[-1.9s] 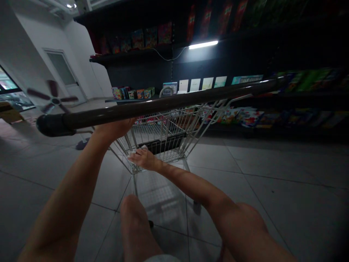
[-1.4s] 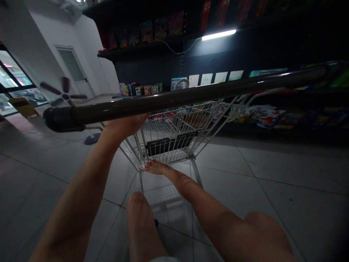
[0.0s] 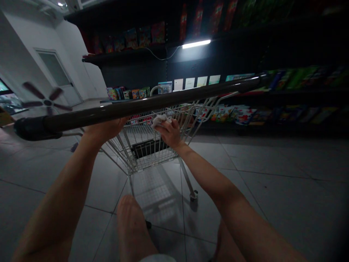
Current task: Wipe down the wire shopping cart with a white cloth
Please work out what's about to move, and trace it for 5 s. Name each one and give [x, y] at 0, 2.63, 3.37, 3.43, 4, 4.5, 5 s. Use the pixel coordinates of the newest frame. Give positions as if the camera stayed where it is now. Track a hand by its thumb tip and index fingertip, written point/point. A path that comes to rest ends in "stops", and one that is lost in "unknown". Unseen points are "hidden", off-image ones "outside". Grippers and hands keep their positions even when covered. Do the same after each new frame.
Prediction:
white cloth: [160, 122] [185, 132] [205, 117] [204, 114] [179, 158] [195, 151] [203, 138]
left hand: [131, 114]/[129, 112] [145, 115]/[135, 106] [147, 114]/[133, 107] [146, 114]/[132, 108] [148, 114]/[135, 112] [148, 114]/[136, 106] [147, 113]/[133, 109]
right hand: [159, 130]/[154, 129] [181, 138]/[182, 131] [200, 130]/[202, 120] [203, 122]/[207, 111] [181, 161]/[180, 155] [201, 147]/[200, 142] [207, 136]/[208, 129]

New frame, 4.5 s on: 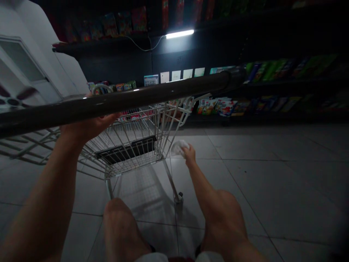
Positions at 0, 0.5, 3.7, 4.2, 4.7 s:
wire shopping cart: [128, 138] [128, 137] [121, 150] [134, 150] [142, 137]
white cloth: [179, 148] [185, 134] [134, 143] [143, 154] [142, 162]
right hand: [185, 143]/[184, 138] [189, 132]/[190, 125] [142, 160]/[131, 149] [148, 164]/[140, 157] [145, 171]/[137, 167]

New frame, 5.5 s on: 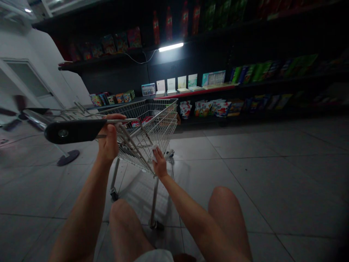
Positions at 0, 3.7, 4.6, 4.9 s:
white cloth: [155, 153] [144, 125] [152, 154] [154, 161]
left hand: [109, 128]/[125, 120] [130, 141]/[125, 139] [102, 148]/[95, 148] [103, 145]/[98, 146]
right hand: [154, 158]/[152, 149] [149, 126]/[142, 123] unknown

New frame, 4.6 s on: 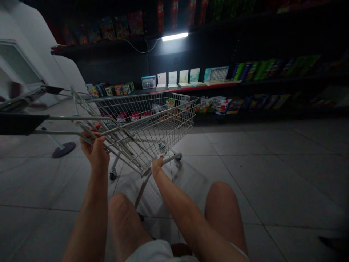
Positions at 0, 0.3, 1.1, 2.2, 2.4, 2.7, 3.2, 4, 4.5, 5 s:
wire shopping cart: [139, 131] [139, 130] [141, 127] [141, 136] [142, 136] [141, 137] [139, 137] [137, 137] stops
white cloth: [153, 147] [155, 154] [152, 145] [168, 170] [164, 164] [158, 153] [161, 128] [175, 141] [151, 115] [175, 120]
left hand: [103, 139]/[95, 139] [105, 136]/[99, 136] [150, 112]/[139, 119] [137, 126]/[122, 133] [139, 129]/[123, 134] [134, 131]/[121, 135] [150, 119]/[144, 124] [148, 125]/[138, 131] [147, 129]/[136, 132] [138, 131]/[130, 136]

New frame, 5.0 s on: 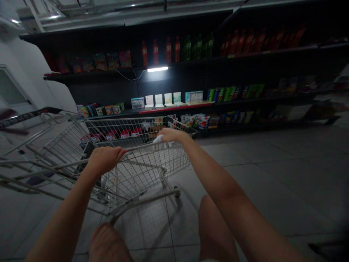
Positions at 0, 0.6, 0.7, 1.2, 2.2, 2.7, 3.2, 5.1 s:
white cloth: [160, 139] [164, 140] [176, 138] [184, 135] [158, 164] [166, 186] [155, 169] hidden
left hand: [126, 151]/[118, 156] [119, 153]/[111, 158] [120, 153]/[112, 158] [137, 147]/[135, 144] [146, 144]/[141, 147] stops
right hand: [152, 135]/[152, 135] [171, 145]/[162, 140] [181, 142]/[173, 137] [183, 146]/[180, 136] [162, 172]/[156, 162] [164, 179]/[165, 177] [152, 163]/[157, 161] unknown

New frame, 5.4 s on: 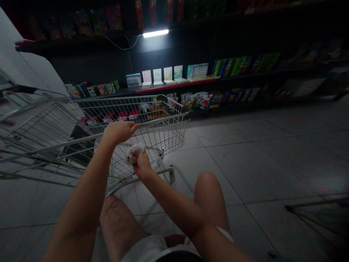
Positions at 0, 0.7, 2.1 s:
white cloth: [135, 153] [151, 132] [166, 131]
left hand: [140, 127]/[135, 130] [135, 129]/[130, 133] [127, 129]/[121, 135]
right hand: [134, 153]/[136, 149] [156, 142]/[151, 134] [171, 137]/[166, 131]

